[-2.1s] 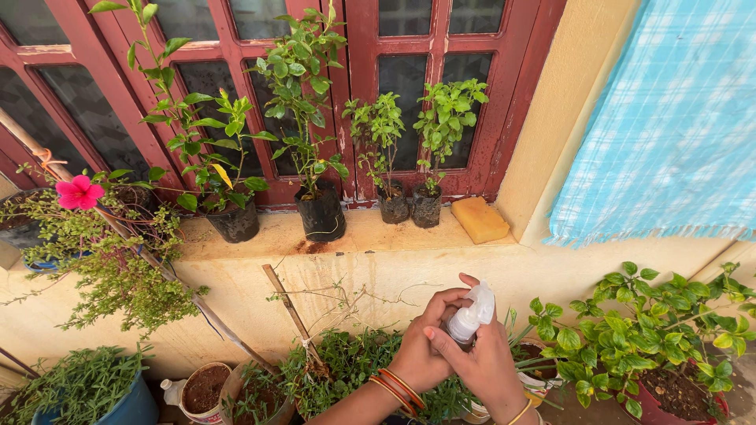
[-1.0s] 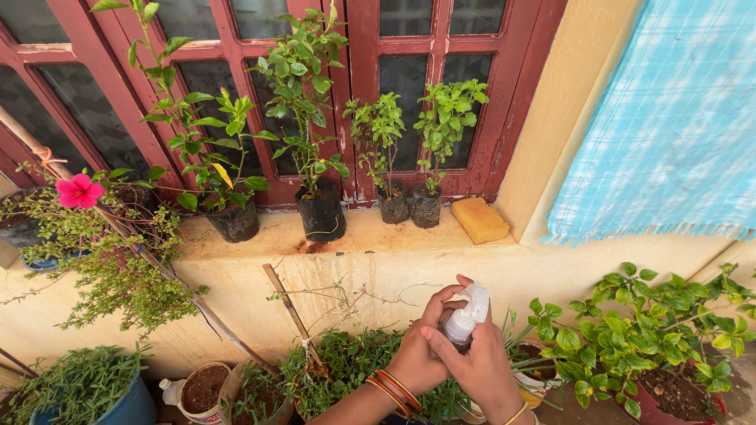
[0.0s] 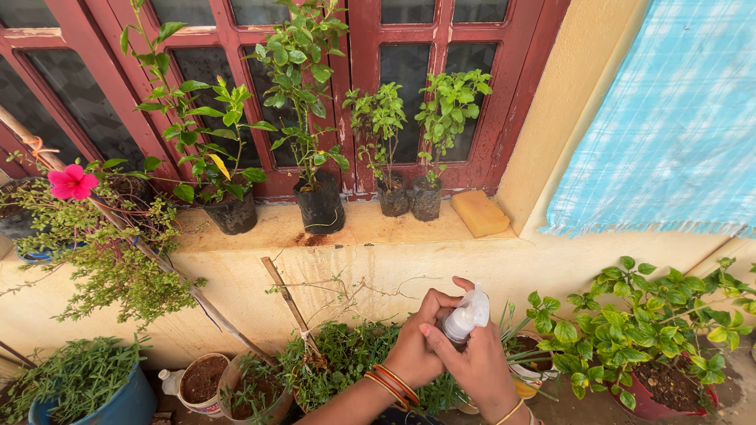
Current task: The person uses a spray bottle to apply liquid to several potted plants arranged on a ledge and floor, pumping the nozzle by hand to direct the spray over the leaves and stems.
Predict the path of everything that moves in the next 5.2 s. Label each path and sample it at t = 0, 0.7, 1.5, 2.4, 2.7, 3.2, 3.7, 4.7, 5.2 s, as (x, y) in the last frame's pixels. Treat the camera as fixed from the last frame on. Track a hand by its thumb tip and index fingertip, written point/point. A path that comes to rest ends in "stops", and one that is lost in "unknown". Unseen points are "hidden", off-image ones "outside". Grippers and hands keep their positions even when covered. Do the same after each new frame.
small clear spray bottle with white nozzle: (462, 322) (457, 321) (422, 240) (407, 230) (407, 235) (412, 239) (444, 171) (447, 200) (439, 215)
left hand: (469, 344)/(462, 301) (468, 343)/(453, 299) (433, 271)/(413, 225) (422, 254)/(404, 222) (423, 257)/(405, 226) (425, 264)/(406, 222) (448, 216)/(434, 152) (451, 240)/(437, 194) (444, 255)/(431, 216)
right hand: (425, 329)/(454, 282) (420, 330)/(449, 281) (394, 259)/(409, 216) (380, 237)/(398, 213) (380, 242)/(398, 217) (384, 253)/(404, 218) (419, 176)/(439, 154) (422, 204)/(440, 197) (411, 221)/(435, 203)

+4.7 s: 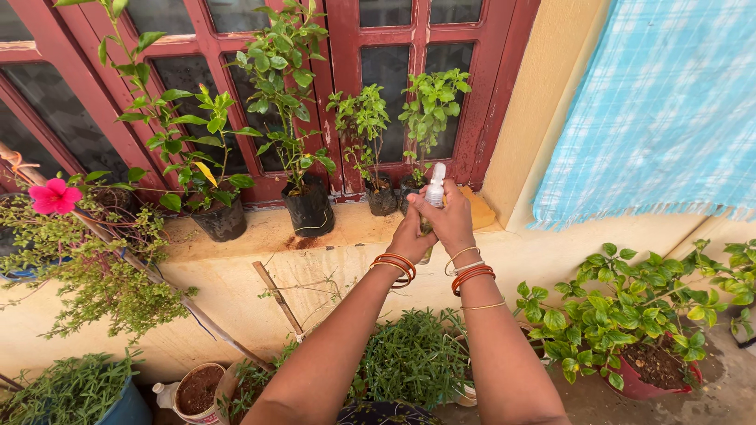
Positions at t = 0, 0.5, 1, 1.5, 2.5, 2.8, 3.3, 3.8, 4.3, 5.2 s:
small clear spray bottle with white nozzle: (433, 195) (427, 210) (426, 214) (433, 210) (389, 220) (396, 226) (432, 236) (449, 243) (452, 243) (405, 249)
left hand: (439, 234)/(424, 190) (433, 249)/(419, 211) (436, 251)/(423, 207) (443, 247)/(428, 197) (417, 229)/(377, 198) (424, 241)/(389, 202) (452, 256)/(432, 208) (459, 256)/(450, 222) (463, 261)/(453, 224) (427, 264)/(399, 233)
right hand: (410, 199)/(427, 192) (399, 217)/(422, 198) (400, 223)/(423, 197) (405, 213)/(430, 196) (365, 241)/(385, 210) (368, 239)/(396, 221) (405, 250)/(434, 204) (418, 251)/(442, 209) (421, 251)/(439, 219) (386, 271)/(402, 229)

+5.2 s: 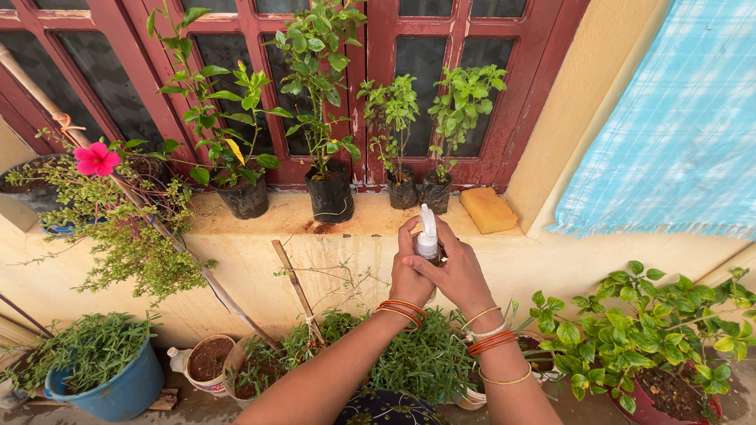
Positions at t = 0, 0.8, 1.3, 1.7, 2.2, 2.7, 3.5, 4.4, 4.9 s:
small clear spray bottle with white nozzle: (426, 242) (401, 260) (406, 256) (419, 239) (424, 239) (468, 237) (446, 245) (418, 253) (371, 254)
left hand: (447, 260)/(422, 226) (420, 273)/(398, 245) (425, 270)/(401, 233) (435, 257)/(418, 215) (440, 253)/(426, 224) (479, 256)/(468, 218) (460, 265)/(445, 229) (436, 266)/(415, 227) (390, 263)/(366, 232)
right hand: (406, 262)/(425, 222) (381, 276)/(400, 241) (382, 272)/(403, 237) (390, 259)/(421, 202) (394, 255)/(415, 207) (437, 242)/(465, 212) (418, 251)/(443, 223) (390, 274)/(415, 222) (343, 277)/(364, 231)

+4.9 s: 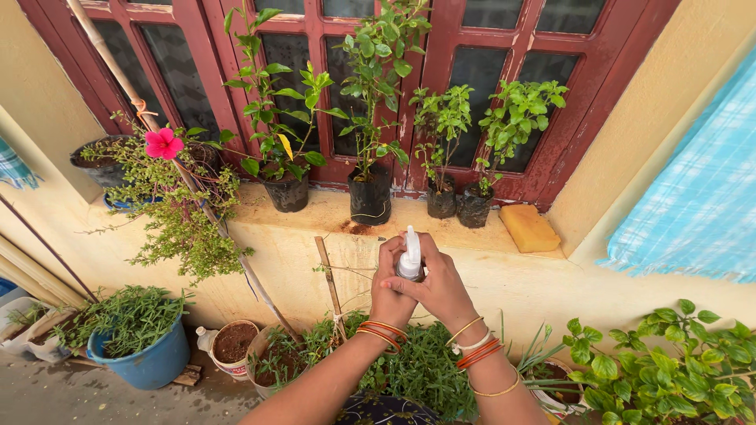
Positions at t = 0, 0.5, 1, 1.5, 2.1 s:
small clear spray bottle with white nozzle: (410, 263) (388, 271) (362, 285) (342, 283) (308, 292)
left hand: (427, 274)/(405, 240) (402, 281)/(387, 250) (379, 295)/(361, 266) (356, 296)/(341, 262) (329, 301)/(303, 268)
right hand: (382, 284)/(405, 239) (357, 282)/(386, 251) (332, 298)/(360, 266) (309, 299)/(342, 264) (275, 320)/(296, 264)

